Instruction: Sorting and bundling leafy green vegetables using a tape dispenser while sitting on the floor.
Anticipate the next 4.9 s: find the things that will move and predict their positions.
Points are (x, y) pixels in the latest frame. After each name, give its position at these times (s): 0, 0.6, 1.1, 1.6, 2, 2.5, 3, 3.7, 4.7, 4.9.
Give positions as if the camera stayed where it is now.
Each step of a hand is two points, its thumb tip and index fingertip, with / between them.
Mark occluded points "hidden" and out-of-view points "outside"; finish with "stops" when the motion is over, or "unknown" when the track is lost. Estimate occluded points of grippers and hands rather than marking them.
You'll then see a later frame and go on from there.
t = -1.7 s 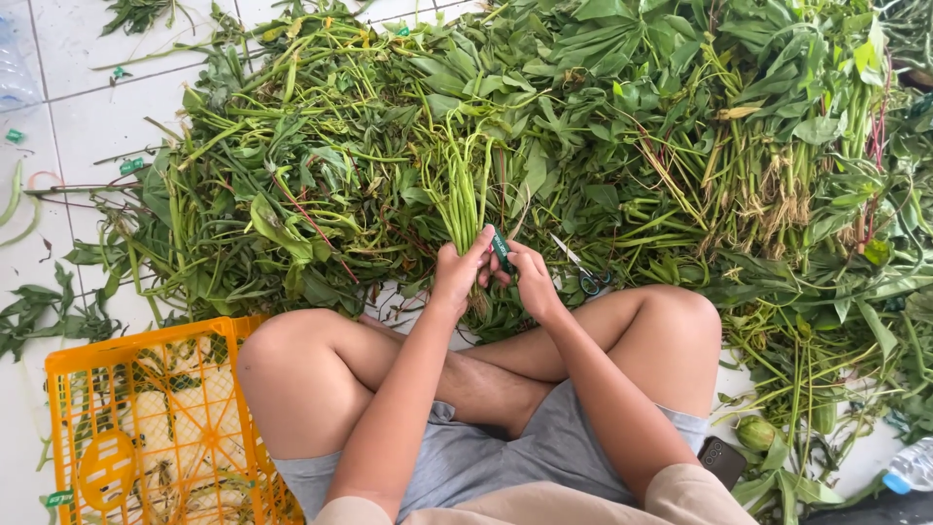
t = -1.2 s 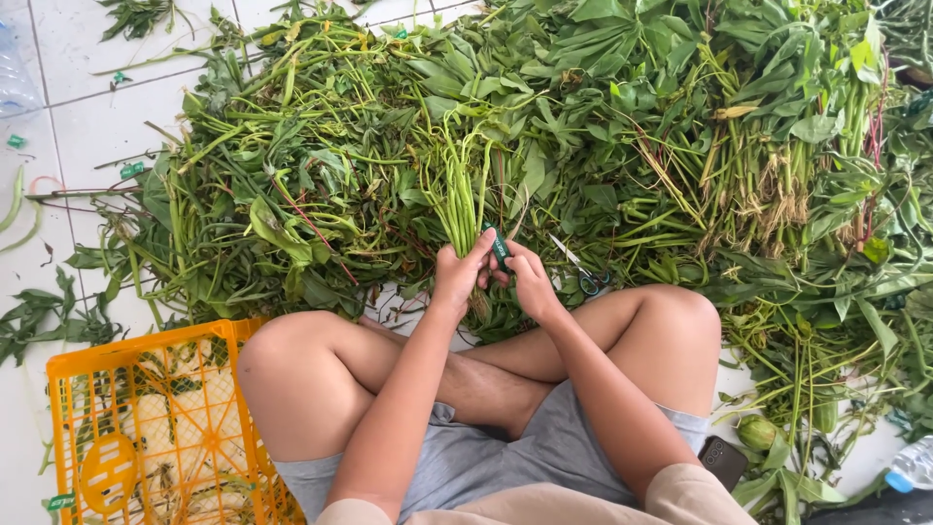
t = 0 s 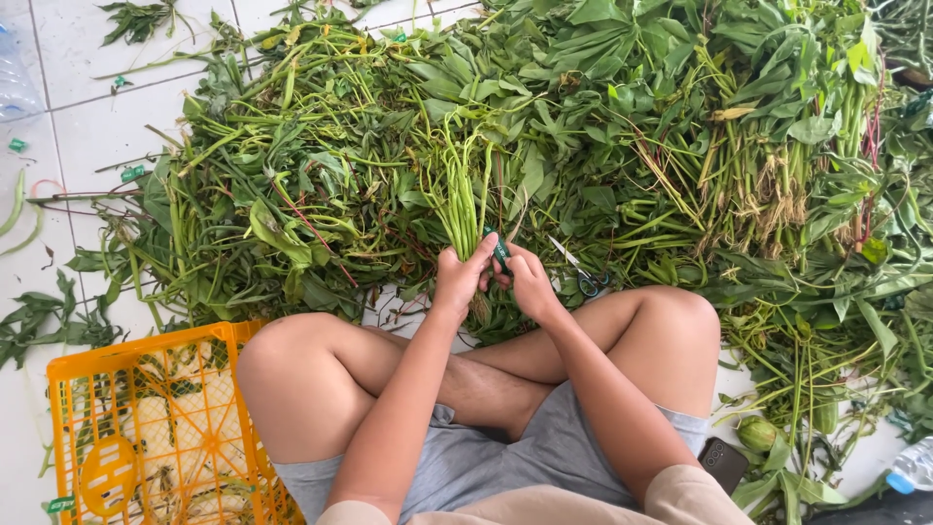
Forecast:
right hand: (502, 260)/(493, 270) (504, 263)/(495, 270) (503, 257)/(492, 268) (499, 262)/(490, 267) (504, 253)/(494, 266) (506, 249)/(495, 268) (507, 252)/(497, 267) (499, 241)/(489, 267) (496, 250)/(488, 266) (495, 253)/(489, 266)

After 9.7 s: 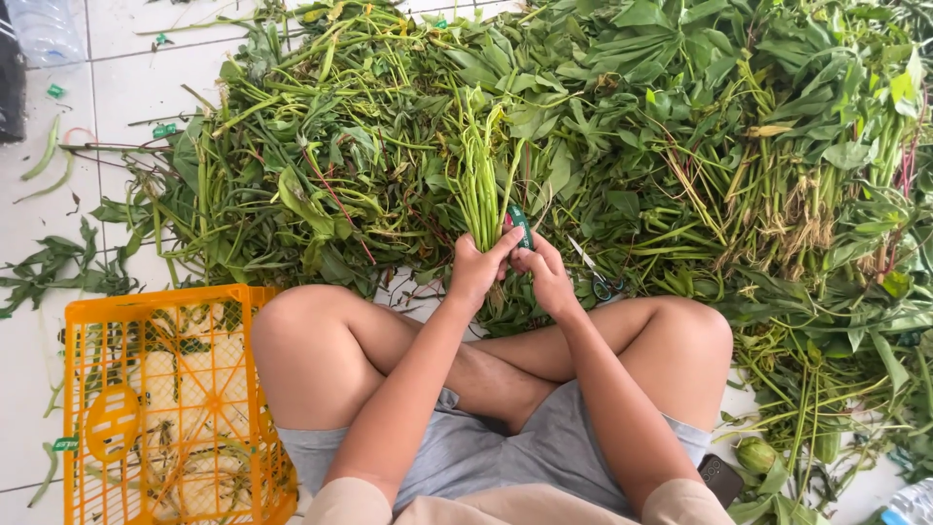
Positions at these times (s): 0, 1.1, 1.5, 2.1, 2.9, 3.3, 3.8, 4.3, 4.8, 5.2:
bunch of green vegetable stems: (481, 198) (479, 197) (478, 198) (481, 196) (482, 195) (455, 198) (457, 202) (459, 209) stops
roll of green printed tape: (519, 226) (518, 226) (518, 228) (519, 227) (517, 230) (498, 213) (498, 209) (497, 216) (503, 219) (506, 220)
left hand: (519, 232)/(514, 234) (520, 229)/(515, 232) (519, 229)/(513, 233) (519, 229)/(515, 232) (522, 229)/(511, 238) (508, 216)/(494, 228) (516, 227)/(500, 239) (513, 237)/(502, 244) stops
right hand: (518, 250)/(511, 260) (522, 240)/(501, 247) (525, 242)/(502, 244) (527, 250)/(506, 250) (523, 259)/(505, 254) (538, 234)/(522, 230) (523, 232)/(524, 232) (522, 237)/(526, 234) (528, 239)/(526, 236) (530, 239)/(527, 238)

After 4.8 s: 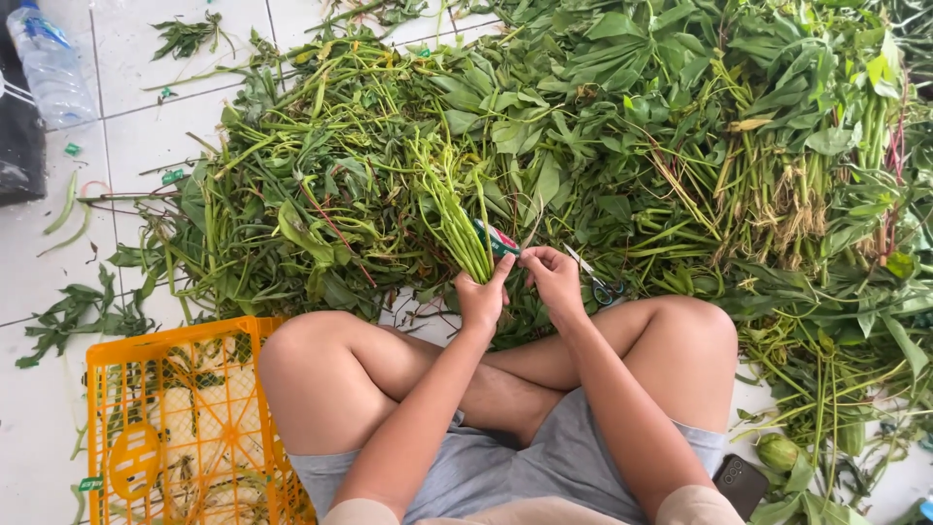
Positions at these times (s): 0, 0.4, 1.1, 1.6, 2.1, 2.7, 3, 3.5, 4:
bunch of green vegetable stems: (458, 233) (459, 234) (439, 231) stops
left hand: (510, 256)/(500, 268) (512, 256)/(502, 268) (487, 236)/(482, 250) (494, 241)/(487, 249) (491, 239)/(486, 245) (493, 240)/(486, 247) stops
right hand: (523, 257)/(521, 255) (525, 257)/(522, 256) (531, 243)/(527, 234) (515, 244)/(504, 263) (507, 251)/(497, 261) (541, 236)/(497, 259) (504, 252)/(514, 237) (507, 249)/(505, 239) (503, 260)/(491, 246)

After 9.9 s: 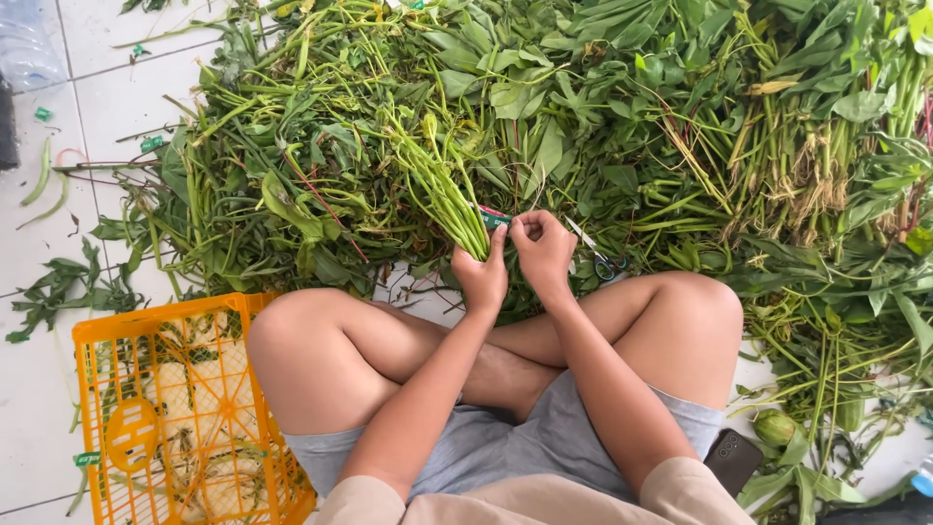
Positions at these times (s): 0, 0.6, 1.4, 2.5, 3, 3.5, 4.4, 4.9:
bunch of green vegetable stems: (452, 209) (448, 209) (442, 211) (401, 199) (431, 204) (443, 204) (435, 210) (435, 209)
roll of green printed tape: (490, 217) (489, 212) (483, 212) (451, 194) (483, 207) stops
left hand: (505, 230)/(484, 227) (501, 225)/(490, 237) (493, 224)/(483, 235) (452, 206)/(442, 215) (484, 215)/(475, 223) (497, 222)/(483, 237) (486, 220)/(477, 229) (483, 219)/(475, 226)
right hand: (514, 225)/(517, 225) (522, 222)/(519, 223) (512, 219)/(511, 221) (536, 206)/(530, 211) (515, 212)/(514, 211) (515, 215)/(517, 219) (513, 220)/(511, 224) (514, 221)/(511, 225)

